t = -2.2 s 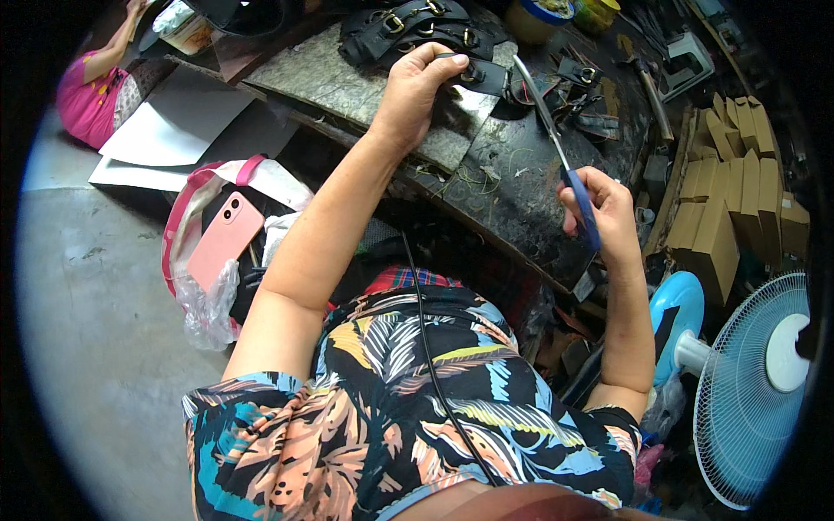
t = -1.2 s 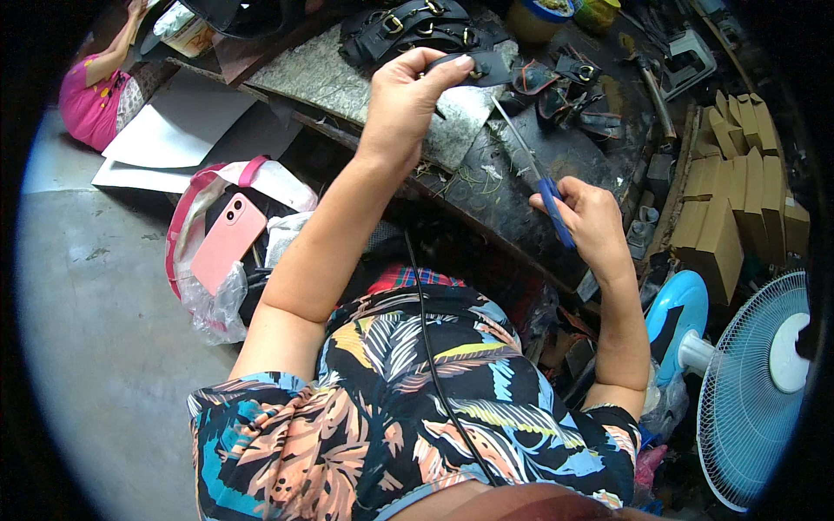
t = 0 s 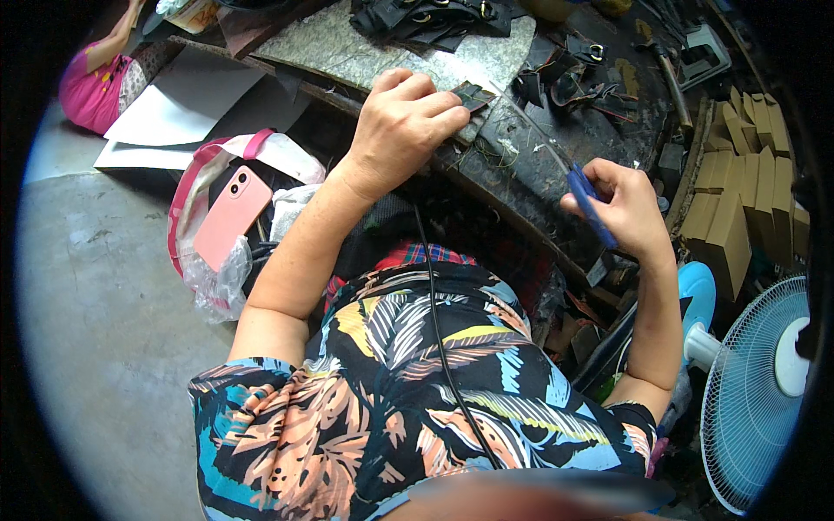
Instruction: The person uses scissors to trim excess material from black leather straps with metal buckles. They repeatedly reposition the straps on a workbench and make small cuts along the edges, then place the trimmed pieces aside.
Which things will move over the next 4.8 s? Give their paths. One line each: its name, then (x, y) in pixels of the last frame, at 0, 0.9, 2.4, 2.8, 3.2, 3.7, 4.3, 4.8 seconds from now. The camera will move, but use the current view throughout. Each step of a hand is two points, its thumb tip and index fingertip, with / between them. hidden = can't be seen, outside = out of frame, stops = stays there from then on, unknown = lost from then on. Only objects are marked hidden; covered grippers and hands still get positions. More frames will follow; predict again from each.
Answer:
blue-handled scissors: (564, 167) (580, 146) (560, 156) (567, 154) (547, 154) (550, 153) (549, 148) (599, 125)
black leather strap with metal buckle: (467, 99) (466, 89) (432, 93) (434, 93) (469, 97) (467, 95) (475, 102) (477, 96)
left hand: (449, 121)/(458, 117) (448, 101)/(451, 97) (478, 89)/(479, 85) (486, 105)/(492, 100) (486, 77)/(472, 71) (471, 66)/(464, 55) (471, 67)/(466, 60) (441, 100)/(445, 84)
right hand: (560, 195)/(582, 191) (572, 191)/(597, 167) (563, 194)/(588, 176) (571, 195)/(596, 175) (558, 197)/(584, 170) (565, 196)/(589, 170) (561, 189)/(589, 179) (597, 157)/(600, 158)

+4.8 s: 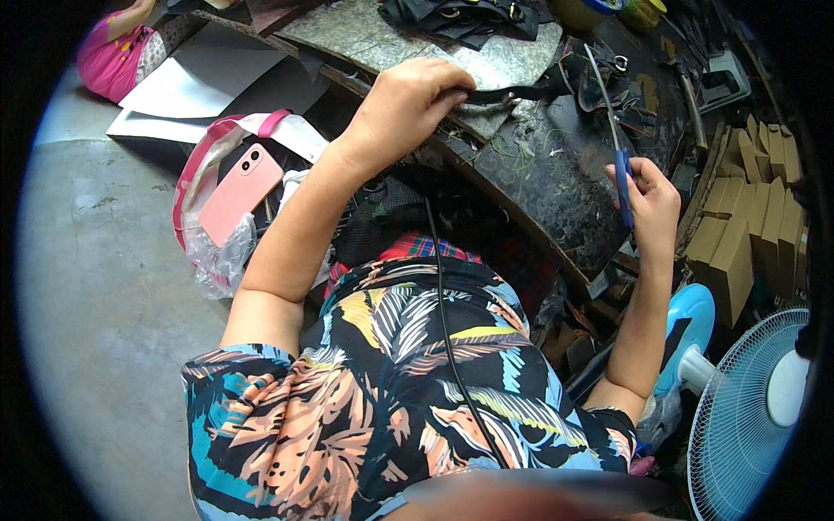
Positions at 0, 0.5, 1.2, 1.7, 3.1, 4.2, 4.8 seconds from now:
blue-handled scissors: (616, 137) (567, 151) (564, 201) (573, 207) (602, 167) (535, 136) (546, 144)
black leather strap with metal buckle: (499, 95) (491, 92) (507, 114) (514, 124) (518, 69) (486, 72) (491, 66)
left hand: (463, 95)/(468, 80) (449, 104)/(478, 59) (488, 112)/(485, 85) (501, 121)/(494, 93) (464, 76)/(489, 60) (454, 85)/(457, 70) (474, 99)/(474, 73)
right hand: (612, 168)/(614, 170) (580, 195)/(589, 179) (573, 251)/(598, 223) (578, 259)/(609, 233) (600, 222)/(618, 200) (564, 181)/(585, 157) (555, 179)/(582, 169)

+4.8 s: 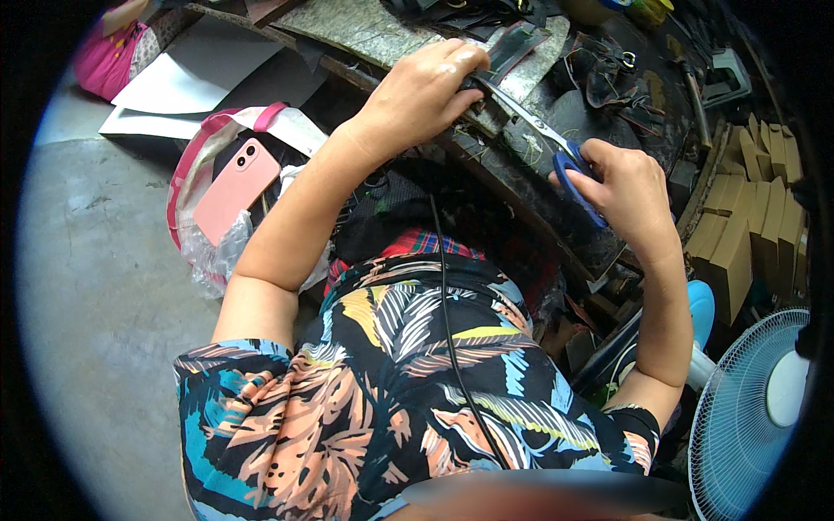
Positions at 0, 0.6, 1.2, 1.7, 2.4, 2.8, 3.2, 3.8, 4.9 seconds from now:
blue-handled scissors: (554, 139) (553, 137) (551, 147) (615, 128) (681, 151) (685, 161) (611, 122) (597, 101) (561, 134)
black leather strap with metal buckle: (498, 59) (493, 67) (505, 67) (500, 1) outside stops
black leather strap with metal buckle: hidden hidden hidden hidden (580, 64) (580, 64) (565, 41) (573, 38) (522, 81)
left hand: (480, 92)/(482, 65) (464, 70)/(474, 61) (474, 67)/(473, 60) outside (564, 207)/(583, 143) (586, 171)/(619, 149) (543, 49)/(543, 38) (544, 38)/(548, 30) (508, 78)/(530, 71)
right hand: (563, 175)/(589, 166) (562, 177)/(590, 169) (577, 191)/(598, 172) (606, 158)/(607, 154) (665, 167)/(647, 153) (672, 177)/(653, 163) (625, 166)/(579, 158) (643, 111)/(562, 123) (590, 150)/(552, 182)

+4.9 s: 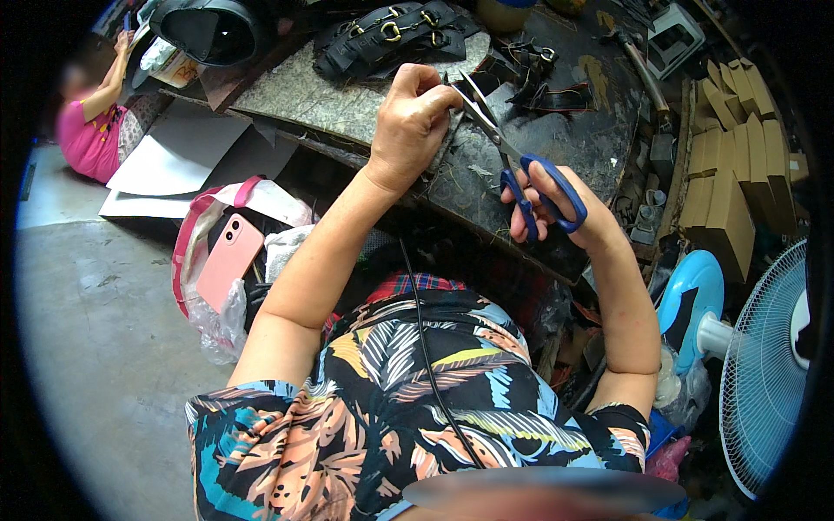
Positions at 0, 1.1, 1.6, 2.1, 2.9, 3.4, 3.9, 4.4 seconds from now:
blue-handled scissors: (506, 148) (530, 141) (530, 141) (530, 141) (528, 134) (550, 132) (544, 138) (531, 148)
black leather strap with metal buckle: (451, 111) (466, 94) (466, 93) (456, 92) (489, 112) (455, 103) (449, 101) (436, 102)
left hand: (441, 110)/(456, 99) (426, 98)/(432, 87) (425, 98)/(437, 72) (605, 220)/(556, 105) (496, 111)/(494, 67) (458, 88)/(468, 91) (445, 105)/(438, 100) (434, 117)/(437, 100)
right hand: (530, 157)/(508, 198) (584, 121)/(603, 98) (639, 191)/(623, 153) (643, 171)/(567, 68) (532, 185)/(539, 157) (570, 180)/(576, 152) (551, 183)/(570, 155) (556, 188)/(568, 158)

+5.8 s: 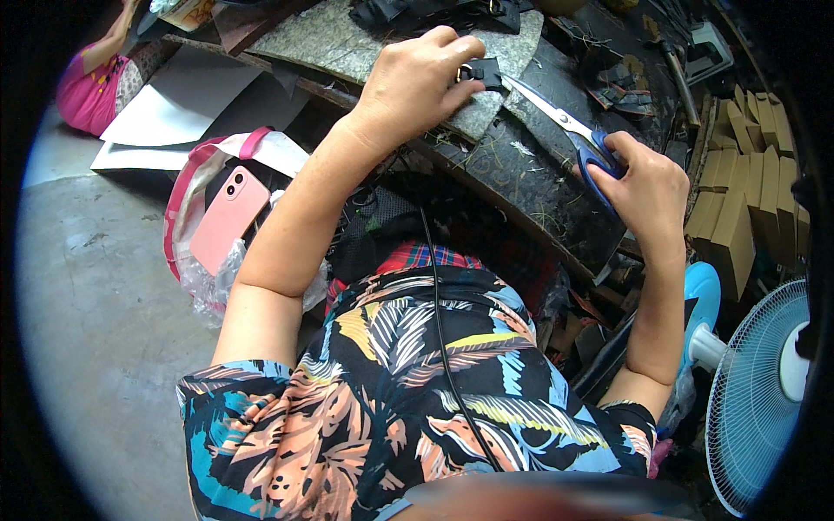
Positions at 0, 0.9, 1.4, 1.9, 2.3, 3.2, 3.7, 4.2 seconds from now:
blue-handled scissors: (571, 125) (549, 135) (552, 134) (560, 128) (529, 121) (514, 107) (535, 120) (529, 139)
black leather strap with metal buckle: (469, 73) (472, 72) (437, 78) (439, 76) (461, 76) stops
left hand: (475, 79)/(479, 53) (472, 74)/(472, 67) (478, 65)/(477, 59) (375, 20)/(386, 15) (412, 83)/(415, 67) (426, 70)/(420, 63) (431, 81)/(427, 71) (431, 77)/(417, 55)
right hand: (589, 164)/(610, 147) (567, 179)/(591, 164) (570, 177)/(594, 161) (572, 172)/(597, 157) (554, 167)/(575, 148) (553, 152)/(574, 126) (581, 164)/(591, 128) (572, 175)/(587, 148)

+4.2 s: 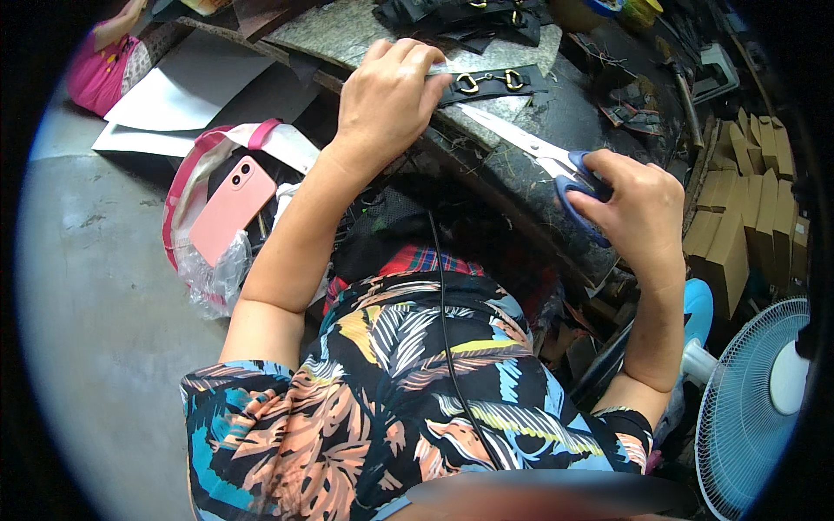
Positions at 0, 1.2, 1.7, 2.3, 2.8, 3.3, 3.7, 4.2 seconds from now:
blue-handled scissors: (542, 151) (557, 145) (548, 150) (542, 150) (547, 147) (535, 131) (621, 115) (583, 125)
black leather strap with metal buckle: (485, 83) (491, 81) (492, 76) (489, 74) (486, 77) (493, 72) (500, 57) (510, 87)
left hand: (451, 82)/(439, 59) (457, 95)/(459, 58) (460, 101)/(453, 93) (460, 104)/(454, 96) (454, 81)/(457, 66) (456, 86)/(464, 81) (496, 93)/(497, 78) (504, 78)/(501, 63)
right hand: (582, 189)/(598, 164) (584, 195)/(600, 169) (584, 199)/(597, 164) (568, 197)/(589, 173) (573, 193)/(593, 170) (571, 179)/(590, 159) (633, 164)/(650, 144) (612, 171)/(626, 146)

